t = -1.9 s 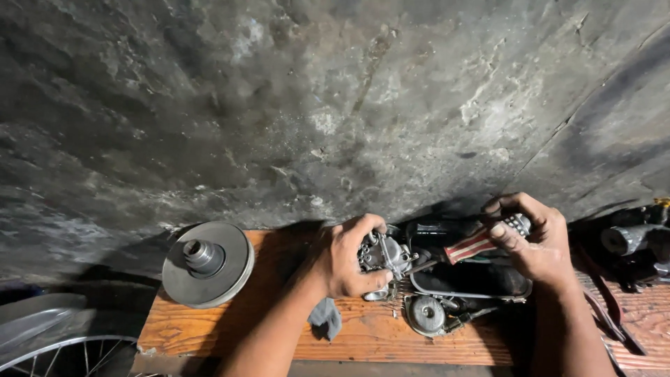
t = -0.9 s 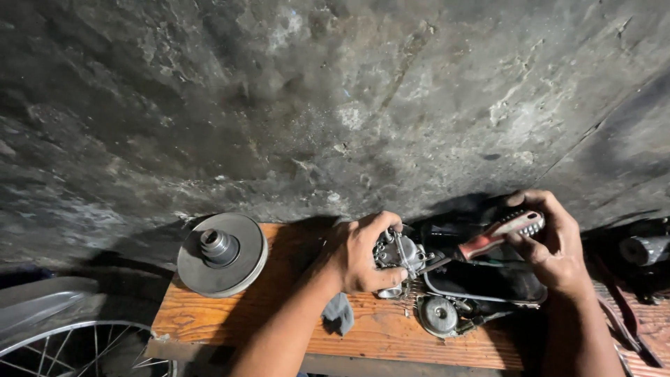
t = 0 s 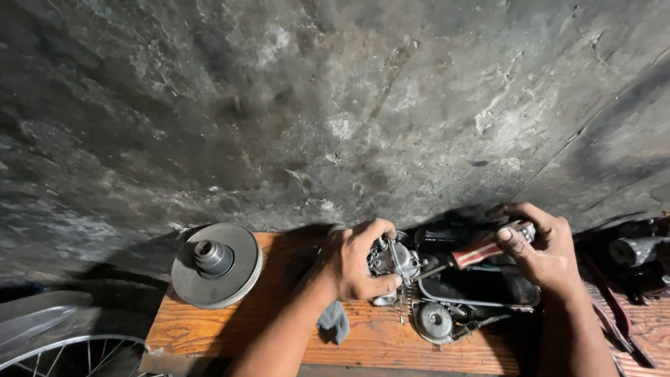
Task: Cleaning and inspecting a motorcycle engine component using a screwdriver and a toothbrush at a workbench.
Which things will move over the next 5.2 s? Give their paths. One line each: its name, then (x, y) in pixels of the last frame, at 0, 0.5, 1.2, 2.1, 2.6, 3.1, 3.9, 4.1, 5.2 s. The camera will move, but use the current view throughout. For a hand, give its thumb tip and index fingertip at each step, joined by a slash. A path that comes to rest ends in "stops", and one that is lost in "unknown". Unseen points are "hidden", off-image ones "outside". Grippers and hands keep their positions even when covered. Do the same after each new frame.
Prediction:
right hand: (499, 232)/(498, 221) (501, 234)/(500, 218) (499, 233)/(498, 220) (505, 242)/(494, 215) (500, 235)/(496, 222) (497, 234)/(498, 216) (499, 233)/(500, 220) (496, 233)/(495, 226) (508, 244)/(494, 226)

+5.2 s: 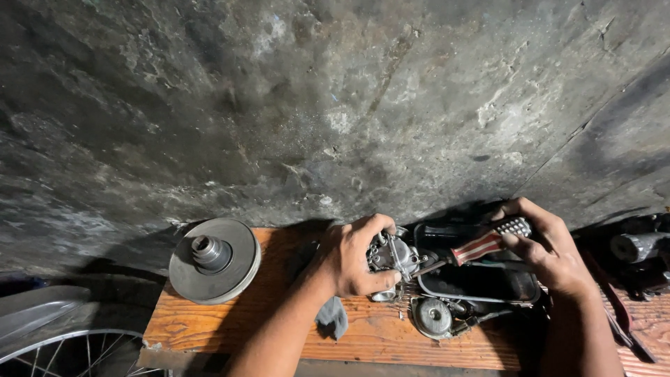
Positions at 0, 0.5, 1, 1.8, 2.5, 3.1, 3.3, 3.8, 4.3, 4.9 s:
right hand: (510, 240)/(496, 222) (496, 231)/(493, 223) (498, 232)/(497, 216) (493, 231)/(492, 218) (503, 241)/(498, 238) (507, 241)/(498, 229) (504, 241)/(497, 237) (506, 240)/(498, 238) (501, 234)/(499, 235) (503, 236)/(500, 241)

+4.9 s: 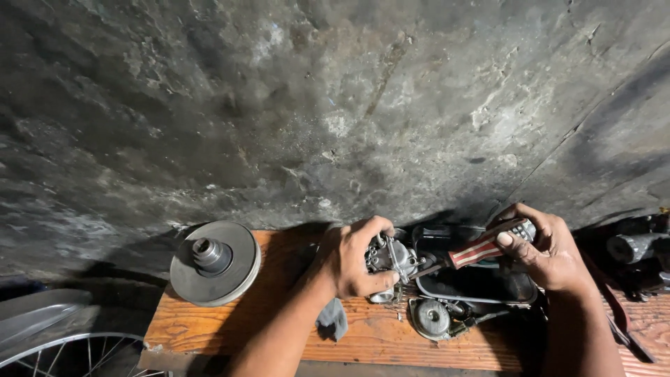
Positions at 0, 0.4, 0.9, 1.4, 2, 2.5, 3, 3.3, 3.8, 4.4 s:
screwdriver with stars-and-stripes handle: (476, 250) (478, 257) (505, 248) (485, 234) (475, 234) (474, 229) stops
right hand: (499, 237)/(497, 242) (502, 245)/(499, 234) (553, 239)/(547, 222) (530, 229)/(529, 219) (514, 227)/(513, 220) (510, 211)/(510, 213) (502, 209)/(504, 215) (511, 209)/(508, 214) (513, 211)/(509, 215) (508, 233)/(520, 205)

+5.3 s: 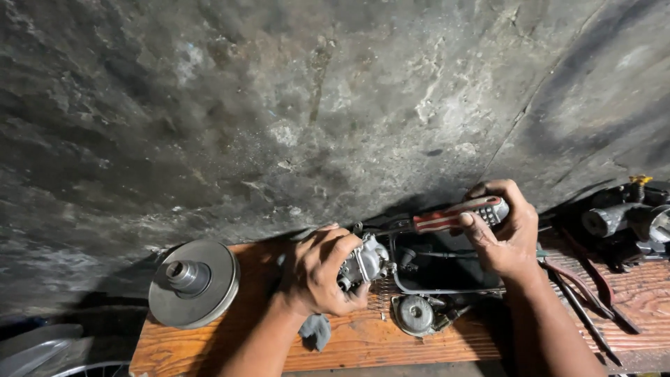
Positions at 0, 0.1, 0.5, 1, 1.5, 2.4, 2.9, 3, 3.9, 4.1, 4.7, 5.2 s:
silver metal carburetor: (360, 263) (360, 262) (361, 262) (364, 262) (365, 262) (364, 265) (364, 264) (364, 264) (363, 258) (363, 260) (373, 271) (371, 269)
screwdriver with stars-and-stripes handle: (439, 220) (439, 219) (439, 222) (445, 227) (443, 228) (441, 229) (442, 228) (441, 227) (476, 222) (470, 222) (474, 244) (462, 247)
left hand: (365, 279)/(358, 243) (362, 279)/(357, 242) (365, 277)/(359, 239) (367, 278)/(363, 234) (367, 278)/(363, 233) (365, 279)/(364, 238) (365, 278)/(364, 238) (366, 279)/(366, 237) (366, 272)/(362, 234) (367, 275)/(362, 234) (371, 289)/(374, 253) (369, 288)/(377, 255)
right hand: (462, 215)/(475, 198) (462, 212)/(475, 200) (466, 213)/(478, 200) (485, 214)/(486, 203) (480, 216)/(483, 203) (472, 223)/(480, 203) (473, 216)/(478, 203) (471, 216)/(478, 206) (523, 211)/(528, 195) (512, 210)/(515, 200) (517, 229)/(515, 215) (495, 230)/(496, 214)

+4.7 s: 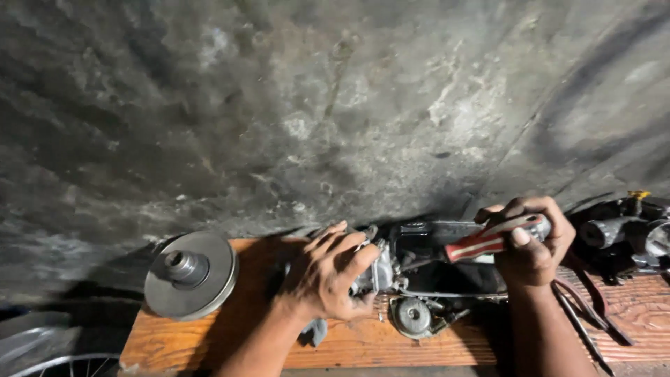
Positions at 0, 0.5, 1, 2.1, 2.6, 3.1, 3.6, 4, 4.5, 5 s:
screwdriver with stars-and-stripes handle: (474, 246) (463, 249) (453, 232) (447, 231) (448, 231) (443, 231) (445, 230) (441, 231) (446, 234) (447, 234)
left hand: (370, 287)/(376, 251) (368, 286)/(378, 253) (367, 282)/(376, 249) (399, 297)/(389, 243) (399, 293)/(389, 242) (398, 291)/(388, 243) (399, 294)/(387, 242) (399, 297)/(390, 245) (398, 291)/(397, 249) (397, 293)/(397, 253)
right hand: (518, 232)/(516, 219) (498, 232)/(498, 217) (464, 229)/(488, 189) (457, 219)/(475, 191) (458, 219)/(473, 191) (452, 220)/(467, 188) (455, 218)/(472, 189) (451, 218)/(464, 191) (454, 219)/(475, 191) (458, 222)/(476, 193)

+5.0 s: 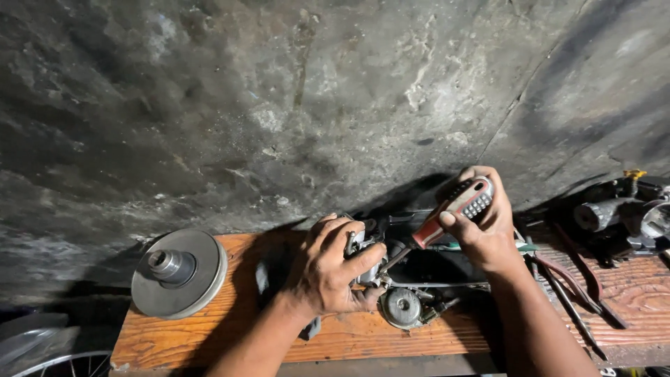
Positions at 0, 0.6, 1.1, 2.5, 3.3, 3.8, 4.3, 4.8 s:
screwdriver with stars-and-stripes handle: (434, 226) (434, 224) (434, 228) (436, 228) (434, 227) (435, 228) (442, 233) (451, 227)
left hand: (380, 290)/(382, 247) (381, 293)/(383, 253) (378, 290)/(382, 254) (375, 286)/(383, 259) (374, 288)/(381, 254) (373, 292)/(383, 256) (378, 284)/(382, 246) (379, 285)/(372, 233)
right hand: (444, 214)/(463, 183) (444, 214)/(458, 184) (445, 217)/(459, 184) (447, 216)/(465, 185) (443, 216)/(467, 183) (445, 218)/(467, 182) (450, 228)/(486, 191) (460, 227)/(515, 192)

